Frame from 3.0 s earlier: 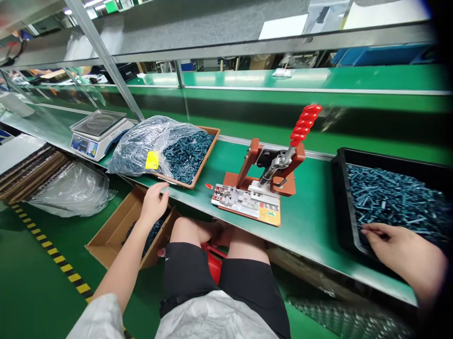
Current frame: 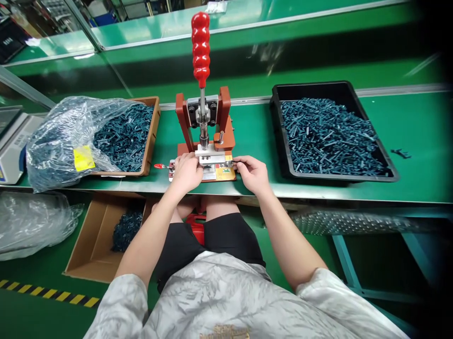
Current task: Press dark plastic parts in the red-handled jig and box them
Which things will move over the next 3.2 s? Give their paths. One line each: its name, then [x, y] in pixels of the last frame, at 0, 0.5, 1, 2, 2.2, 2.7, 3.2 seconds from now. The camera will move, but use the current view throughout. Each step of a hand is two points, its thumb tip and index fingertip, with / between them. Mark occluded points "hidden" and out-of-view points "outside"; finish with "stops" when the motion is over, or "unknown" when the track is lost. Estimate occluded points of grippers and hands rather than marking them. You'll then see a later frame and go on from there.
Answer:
large red ribbed press handle: [201, 49] [201, 49] [201, 49] [201, 49] [201, 49] [201, 49] [209, 90]
left hand: [199, 165]/[201, 167] [205, 173]/[205, 164] [205, 173]/[204, 165] [195, 153]/[192, 139] [194, 153]/[190, 139] [197, 76]/[181, 29] [211, 76]/[225, 73]
right hand: [236, 163]/[232, 162] [216, 167]/[213, 163] [208, 166]/[203, 161] [212, 166]/[206, 163] [216, 164]/[212, 163] [213, 165]/[207, 164] [216, 167]/[211, 168]

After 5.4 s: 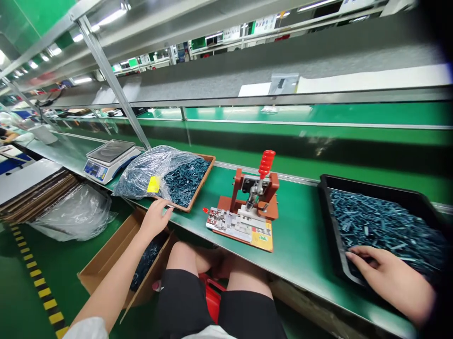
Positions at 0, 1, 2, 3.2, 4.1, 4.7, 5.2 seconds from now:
small dark plastic part: hidden hidden hidden [354, 249] [269, 232] [253, 231] hidden
left hand: [170, 210]/[171, 205] [189, 196]/[187, 193] [189, 194]/[191, 192] [185, 193]/[184, 190] [237, 222]/[240, 223] [244, 230]/[243, 225] [244, 230]/[244, 225]

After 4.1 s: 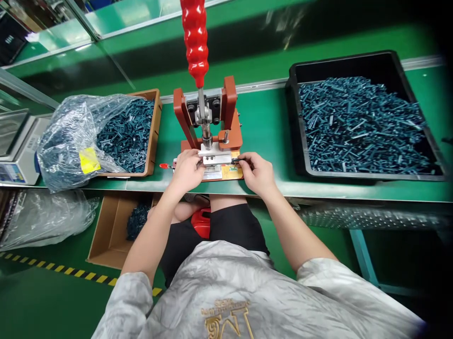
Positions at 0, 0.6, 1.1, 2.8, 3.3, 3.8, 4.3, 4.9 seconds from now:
large red ribbed press handle: [195, 40] [195, 40] [195, 40] [195, 40] [213, 143] [203, 100] [191, 52] [191, 52]
small dark plastic part: [236, 161] [220, 167] hidden hidden hidden hidden [187, 168] hidden
left hand: [203, 164]/[206, 164] [211, 170]/[209, 165] [211, 170]/[210, 165] [197, 85]/[168, 33] [242, 157]/[223, 127] unknown
right hand: [242, 161]/[238, 159] [226, 164]/[225, 165] [216, 164]/[211, 163] [215, 164]/[210, 163] unknown

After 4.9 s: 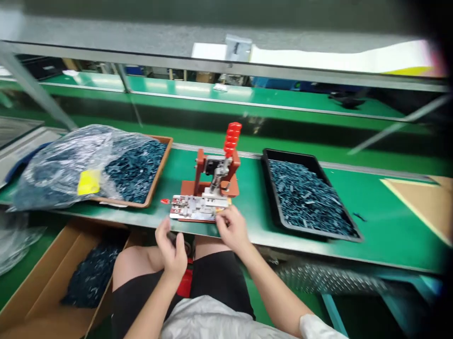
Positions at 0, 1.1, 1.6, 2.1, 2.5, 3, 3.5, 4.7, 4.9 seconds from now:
left hand: [179, 229]/[168, 216] [141, 187]/[142, 181] [137, 179]/[140, 183] [127, 178]/[132, 177] [179, 201]/[178, 198] [199, 200]/[201, 201] [201, 204]/[203, 204] [207, 211]/[206, 204] [207, 209]/[206, 204]
right hand: [215, 216]/[212, 219] [275, 200]/[280, 203] unknown

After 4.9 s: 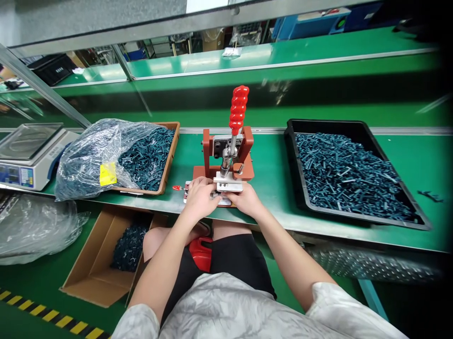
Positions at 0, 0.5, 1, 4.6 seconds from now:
left hand: [220, 196]/[220, 190] [221, 195]/[219, 191] [176, 187]/[174, 181] [188, 183]/[190, 186]

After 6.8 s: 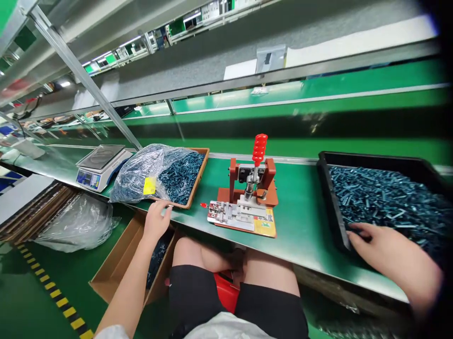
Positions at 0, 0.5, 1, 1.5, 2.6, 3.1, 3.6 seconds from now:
small dark plastic part: hidden hidden [328, 215] [279, 222] [273, 220] [270, 220] hidden
left hand: [169, 208]/[171, 205] [185, 196]/[185, 198] [181, 191]/[180, 195] [210, 203]/[201, 209] [233, 209]/[236, 208] [238, 212]/[242, 213] [241, 221]/[246, 214]
right hand: [341, 225]/[350, 229] [361, 220]/[356, 221] [332, 209]/[334, 210] [279, 218]/[280, 220] [277, 219]/[275, 219] [274, 219]/[272, 216] [260, 219]/[257, 217]

